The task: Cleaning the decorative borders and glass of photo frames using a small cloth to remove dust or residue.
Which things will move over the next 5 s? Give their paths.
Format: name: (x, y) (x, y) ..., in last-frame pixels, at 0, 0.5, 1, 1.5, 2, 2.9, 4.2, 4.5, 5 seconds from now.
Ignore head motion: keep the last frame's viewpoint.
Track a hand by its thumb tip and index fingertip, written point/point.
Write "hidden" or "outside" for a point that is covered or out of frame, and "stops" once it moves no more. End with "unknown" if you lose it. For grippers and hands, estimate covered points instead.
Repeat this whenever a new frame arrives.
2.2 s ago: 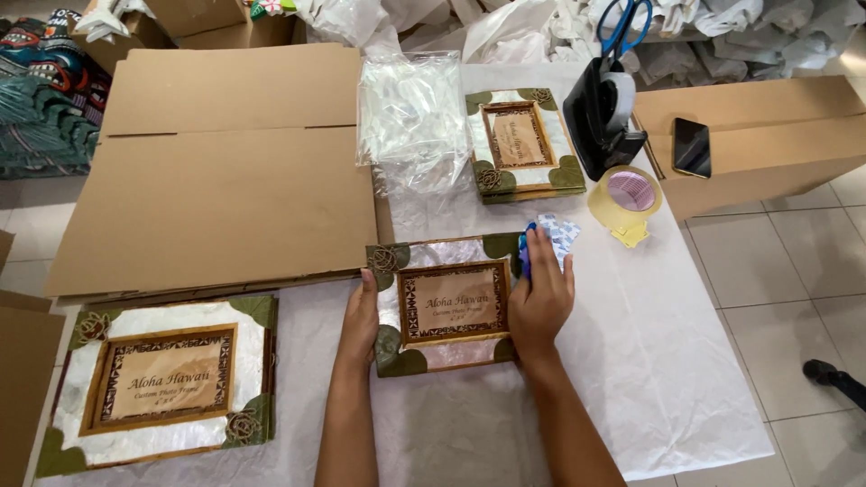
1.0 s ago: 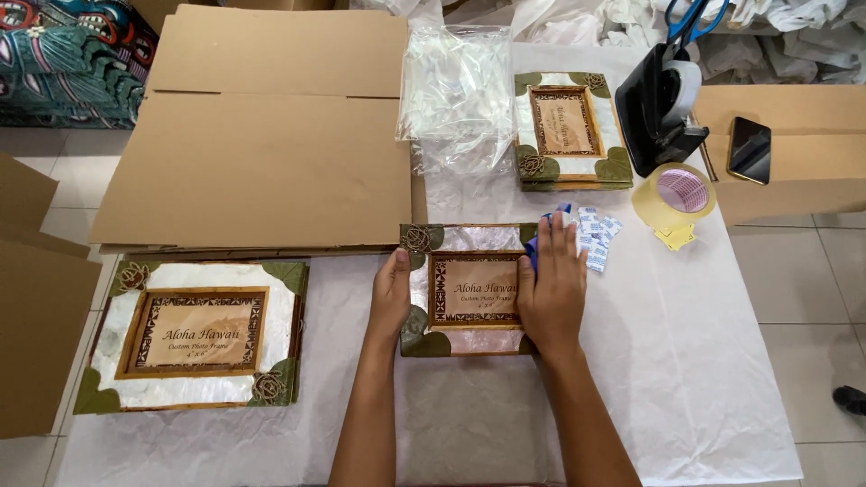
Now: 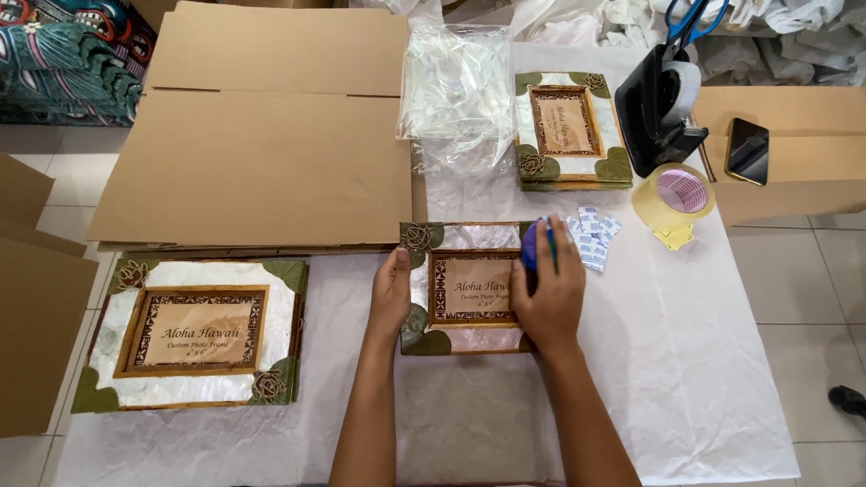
small blue and purple cloth: (536, 245) (508, 248) (546, 235) (492, 241) (528, 243) (489, 236) (525, 237) stops
right hand: (518, 261)/(537, 219) (499, 271)/(494, 234) (531, 254)/(544, 219) (469, 271)/(475, 229) (542, 273)/(532, 236) (464, 271)/(472, 230) (535, 260)/(518, 234) stops

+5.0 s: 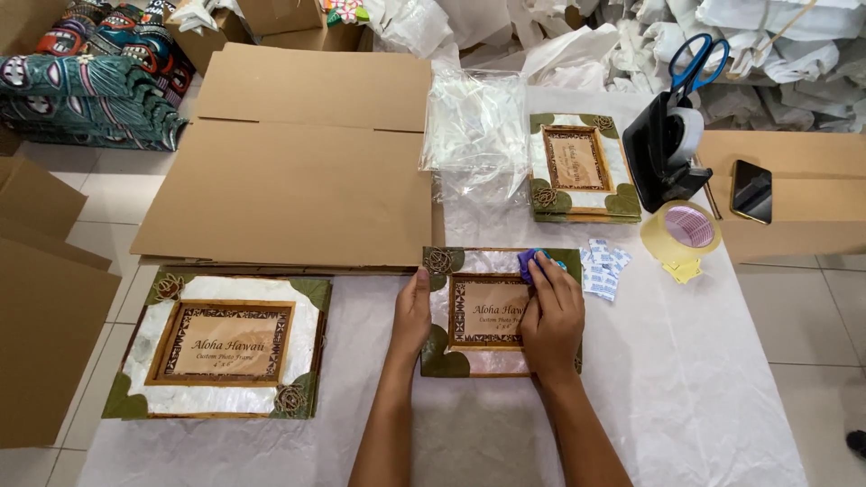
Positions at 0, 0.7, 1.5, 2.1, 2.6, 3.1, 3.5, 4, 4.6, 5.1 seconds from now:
small blue and purple cloth: (534, 265) (534, 264) (534, 265) (533, 266) (533, 264) (525, 266) (492, 261) (515, 264) (499, 261) (486, 268)
right hand: (543, 290)/(528, 261) (540, 291)/(527, 261) (538, 292)/(529, 261) (537, 292)/(529, 261) (537, 292)/(530, 261) (531, 292)/(518, 264) (500, 294)/(485, 261) (534, 292)/(517, 263) (478, 291)/(482, 252) (504, 300)/(485, 272)

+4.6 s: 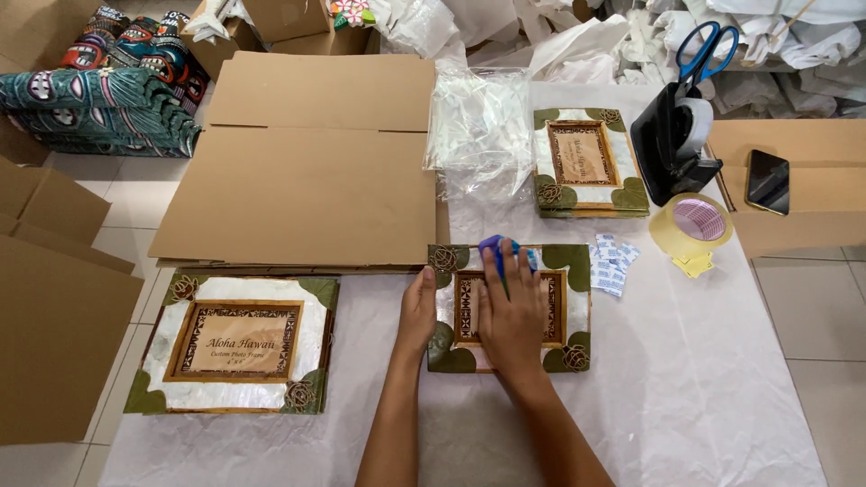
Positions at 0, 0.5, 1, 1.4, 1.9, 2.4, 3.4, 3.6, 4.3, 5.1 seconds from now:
small blue and purple cloth: (503, 256) (490, 263) (516, 257) (473, 265) (552, 252) (522, 257) (511, 257) (495, 262) (549, 253) (472, 271)
right hand: (482, 286)/(485, 247) (508, 294)/(489, 267) (522, 298)/(506, 260) (473, 296)/(456, 273) (562, 293)/(548, 257) (526, 289)/(509, 259) (514, 289)/(497, 260) (501, 294)/(482, 268) (551, 290)/(540, 254) (478, 296)/(461, 276)

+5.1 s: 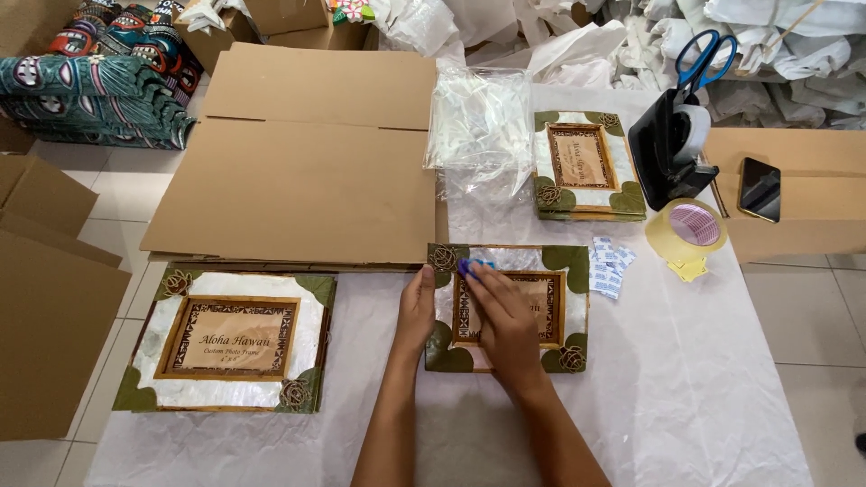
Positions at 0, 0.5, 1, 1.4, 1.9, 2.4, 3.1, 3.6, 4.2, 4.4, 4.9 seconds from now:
small blue and purple cloth: (472, 269) (559, 251) (557, 252) (523, 254) (475, 259) (502, 256) (450, 250) (438, 256) (442, 290) (437, 272) (441, 288)
left hand: (427, 269)/(449, 260) (427, 267)/(448, 257) (428, 268)/(441, 254) (428, 270)/(440, 256) (431, 268)/(448, 255) (429, 270)/(450, 261) (414, 265)/(445, 252) (409, 264)/(439, 249) (410, 269)/(445, 257) (402, 271)/(445, 257) (416, 274)/(447, 268)
right hand: (478, 295)/(461, 274) (557, 297)/(549, 254) (562, 298)/(559, 252) (526, 300)/(512, 255) (477, 295)/(459, 266) (511, 291)/(493, 258) (460, 282)/(440, 253) (450, 289)/(427, 263) (456, 308)/(437, 308) (458, 295)/(434, 280) (448, 306)/(428, 304)

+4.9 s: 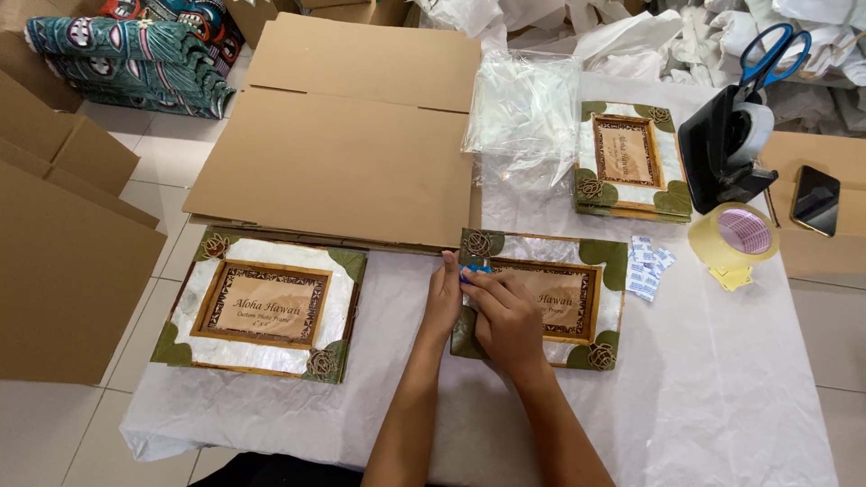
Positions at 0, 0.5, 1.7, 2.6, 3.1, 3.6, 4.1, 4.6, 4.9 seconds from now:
small blue and purple cloth: (474, 273) (491, 256) (472, 276) (475, 297) (476, 274) (464, 296) (482, 296) (465, 299) (484, 309)
left hand: (448, 258)/(478, 254) (448, 250)/(475, 243) (453, 255)/(473, 249) (462, 263)/(475, 244) (463, 260)/(474, 241) (459, 253)/(470, 239) (460, 255)/(466, 240) (458, 255)/(474, 242) (460, 251)/(469, 236)
right hand: (479, 292)/(460, 289) (514, 273)/(491, 265) (480, 282)/(468, 261) (489, 299)/(466, 302) (479, 293)/(468, 274) (461, 309)/(456, 309) (482, 305)/(475, 303) (468, 311)/(460, 306) (485, 316)/(478, 314)

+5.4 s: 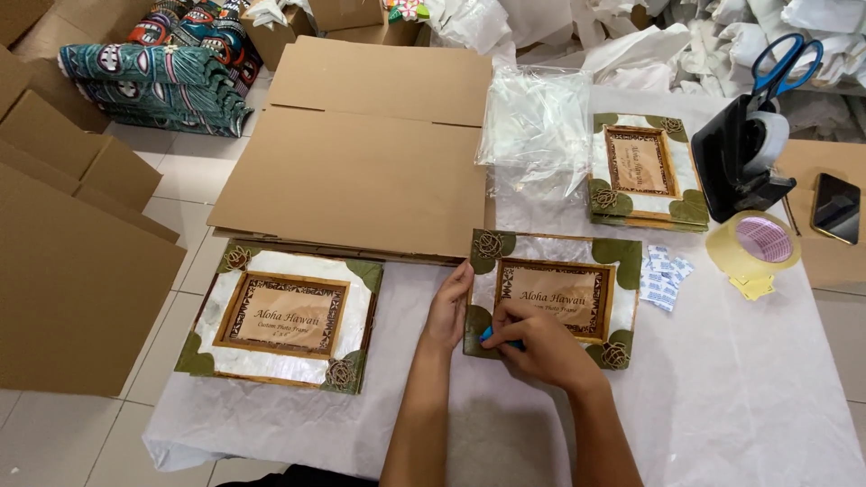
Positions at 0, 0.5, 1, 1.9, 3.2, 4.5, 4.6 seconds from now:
small blue and purple cloth: (492, 337) (486, 303) (493, 264) (526, 255) (652, 267) (602, 263) (596, 258)
right hand: (498, 346)/(489, 349) (490, 312)/(474, 300) (493, 300)/(478, 270) (532, 298)/(515, 256) (645, 272)/(658, 260) (587, 266)/(601, 245) (586, 268)/(590, 245)

